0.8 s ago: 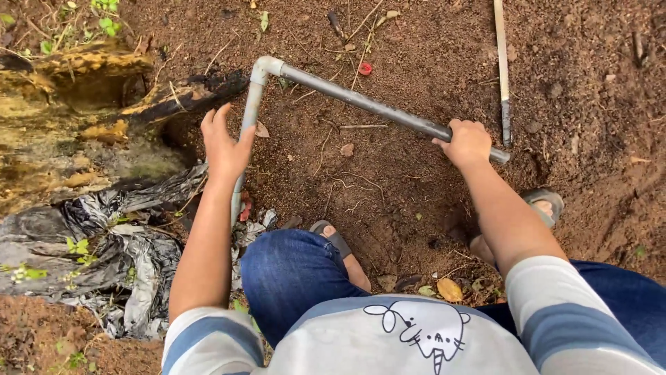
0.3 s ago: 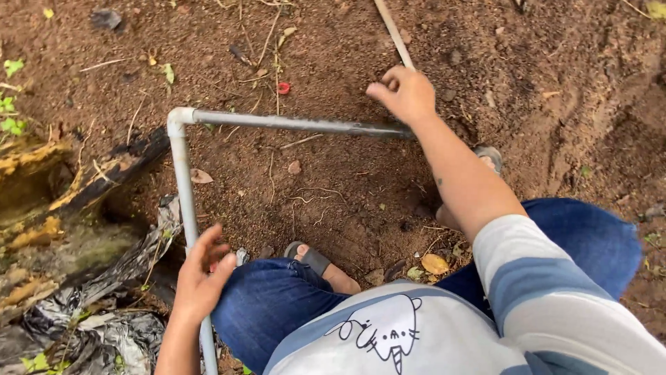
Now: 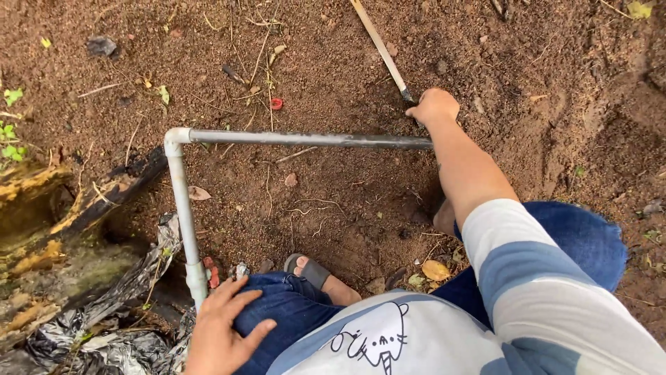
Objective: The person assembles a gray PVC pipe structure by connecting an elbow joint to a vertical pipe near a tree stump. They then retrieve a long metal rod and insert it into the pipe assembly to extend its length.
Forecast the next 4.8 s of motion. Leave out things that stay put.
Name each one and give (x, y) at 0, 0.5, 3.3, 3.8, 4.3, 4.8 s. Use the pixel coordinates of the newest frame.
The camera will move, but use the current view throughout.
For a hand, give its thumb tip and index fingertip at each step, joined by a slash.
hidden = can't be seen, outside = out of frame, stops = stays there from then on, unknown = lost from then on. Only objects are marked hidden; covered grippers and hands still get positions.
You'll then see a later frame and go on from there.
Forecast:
machete with black handle: (386, 58) (407, 51) outside outside outside outside
left hand: (274, 324)/(261, 292) (262, 298)/(251, 292) unknown
right hand: (404, 114)/(423, 119) (448, 88)/(451, 93) outside outside outside outside

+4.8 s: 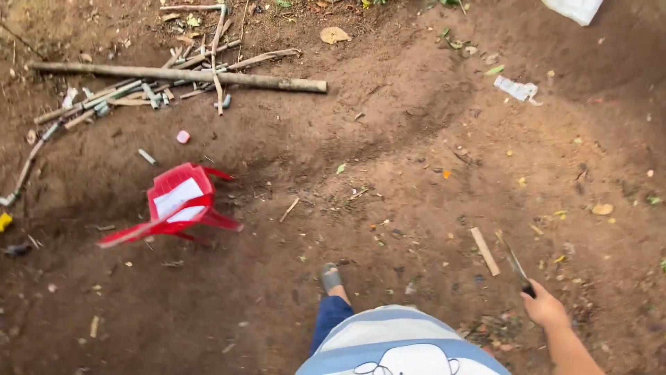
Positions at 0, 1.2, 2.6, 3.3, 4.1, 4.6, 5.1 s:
machete with black handle: (515, 262) (506, 331) (479, 152) (371, 91) outside outside outside
left hand: (259, 332)/(259, 348) (253, 225)/(250, 234) (277, 213)/(277, 222) (223, 204)/(226, 212) (175, 92)/(177, 102) (187, 139)/(193, 153) (110, 91)/(114, 97)
right hand: (522, 292)/(526, 280) (498, 360)/(510, 351) (489, 170)/(495, 164) (380, 101)/(383, 95) outside outside outside

